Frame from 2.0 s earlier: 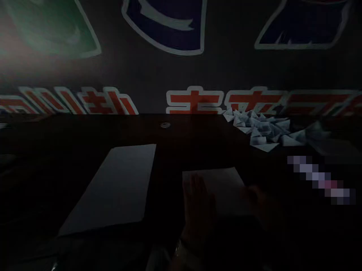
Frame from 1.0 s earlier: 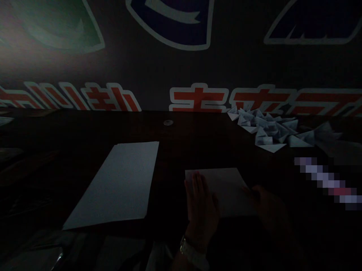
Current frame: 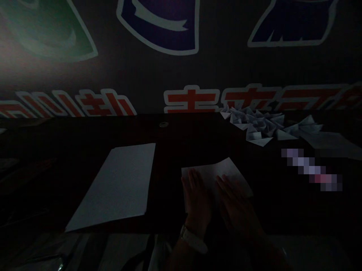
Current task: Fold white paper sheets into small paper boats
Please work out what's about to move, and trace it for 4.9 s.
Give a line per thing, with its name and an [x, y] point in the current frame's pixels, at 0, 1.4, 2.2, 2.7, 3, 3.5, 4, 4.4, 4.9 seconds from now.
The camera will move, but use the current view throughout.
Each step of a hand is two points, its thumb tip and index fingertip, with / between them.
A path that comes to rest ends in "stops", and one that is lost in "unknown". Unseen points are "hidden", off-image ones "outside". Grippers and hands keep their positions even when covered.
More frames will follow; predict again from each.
folded white paper sheet: [215, 186] [211, 185] [211, 185] [209, 193] [215, 207] [215, 193] [212, 190] stops
left hand: [207, 189]/[201, 175] [204, 240]/[199, 211] [193, 236]/[191, 211] [217, 249]/[223, 238] outside/[214, 219] [196, 206]/[196, 211] [192, 189]/[192, 190] stops
right hand: [223, 202]/[214, 185] [238, 222]/[241, 194] [235, 227]/[241, 195] [229, 223]/[222, 200] [240, 231]/[227, 216] [241, 204]/[236, 200] [233, 188]/[232, 187] [232, 186]/[232, 188] [231, 185]/[230, 186]

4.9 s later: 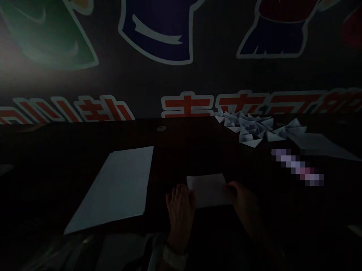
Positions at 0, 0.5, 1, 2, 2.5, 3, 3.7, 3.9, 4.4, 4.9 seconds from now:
left hand: [189, 191]/[189, 193] [188, 189]/[186, 181] [213, 201]/[212, 184] [228, 215]/[233, 197] [211, 235]/[208, 210] [194, 233]/[195, 211] [196, 234]/[196, 212] [193, 233]/[195, 212] [199, 231]/[197, 208] [215, 210]/[222, 197]
right hand: [227, 185]/[227, 187] [228, 186]/[227, 187] [227, 185]/[226, 187] [238, 219]/[234, 202] [232, 225]/[232, 200] [217, 230]/[230, 196] [224, 224]/[234, 194] [218, 219]/[221, 191] [228, 195]/[228, 184] [235, 185]/[226, 186]

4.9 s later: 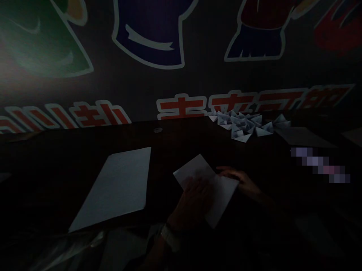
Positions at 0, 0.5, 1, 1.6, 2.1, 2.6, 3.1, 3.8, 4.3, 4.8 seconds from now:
folded white paper sheet: [206, 188] [213, 195] [211, 196] [211, 196] [211, 196] [211, 197] [210, 197] [213, 199] [218, 188] [215, 183]
left hand: [210, 200]/[216, 188] [214, 199]/[217, 187] [207, 198]/[209, 183] [214, 201]/[214, 184] [212, 196]/[214, 184] [213, 197]/[215, 183] [213, 198]/[214, 186] [210, 196]/[212, 188] [210, 205]/[213, 192] [208, 211]/[208, 193]
right hand: [227, 176]/[220, 179] [225, 171]/[226, 172] [224, 195]/[212, 187] [224, 198]/[213, 187] [225, 201]/[214, 187] [217, 195]/[207, 178] [224, 202]/[215, 181] [236, 218]/[223, 206] [230, 220]/[220, 201] [227, 186]/[227, 188]

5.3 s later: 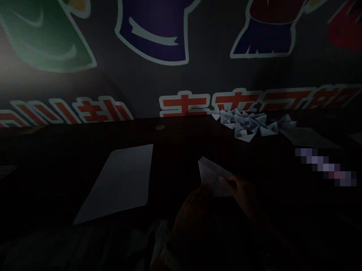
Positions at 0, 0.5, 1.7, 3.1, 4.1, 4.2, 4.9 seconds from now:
folded white paper sheet: [217, 180] [216, 180] [217, 180] [220, 181] [212, 192] stops
left hand: [214, 216]/[214, 193] [214, 216]/[214, 193] [228, 218]/[220, 188] [210, 203]/[217, 188] [211, 195]/[208, 178] [211, 196]/[208, 178] [204, 192]/[211, 181]
right hand: [223, 180]/[228, 184] [222, 179]/[228, 183] [223, 179]/[227, 183] [243, 213]/[246, 189] [220, 196]/[212, 179] stops

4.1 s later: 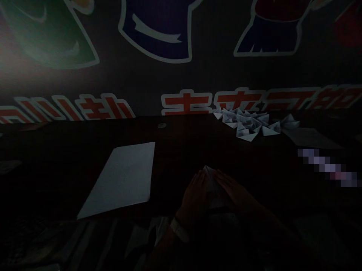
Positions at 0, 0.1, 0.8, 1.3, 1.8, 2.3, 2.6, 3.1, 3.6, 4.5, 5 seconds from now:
left hand: [212, 193]/[210, 176] [212, 194]/[209, 176] [205, 190]/[212, 179] [212, 194]/[213, 180] [217, 200]/[216, 181] [221, 198]/[213, 176] [221, 197]/[215, 176] [221, 198]/[215, 177] [216, 219]/[203, 189] [217, 213]/[213, 189] [209, 212]/[217, 202]
right hand: [221, 194]/[214, 177] [221, 193]/[213, 177] [220, 194]/[212, 177] [220, 195]/[212, 176] [221, 196]/[213, 178] [211, 186]/[203, 170] [210, 182]/[205, 165] [213, 184]/[206, 168] [212, 185]/[206, 168] [215, 192]/[209, 173] [244, 216]/[234, 201]

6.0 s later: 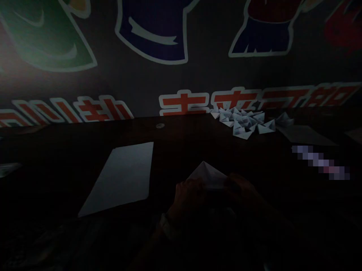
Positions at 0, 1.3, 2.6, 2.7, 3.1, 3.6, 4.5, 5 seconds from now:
left hand: [202, 189]/[203, 187] [201, 186]/[202, 187] [216, 202]/[211, 182] [216, 205]/[211, 184] [209, 214]/[202, 187] [188, 195]/[194, 192] [198, 177]/[198, 174] [219, 194]/[218, 176]
right hand: [226, 188]/[226, 186] [220, 181]/[220, 183] [222, 183]/[210, 172] [217, 192]/[209, 177] [225, 205]/[222, 180] [229, 189]/[224, 183] [218, 172]/[216, 173] [219, 173]/[215, 168]

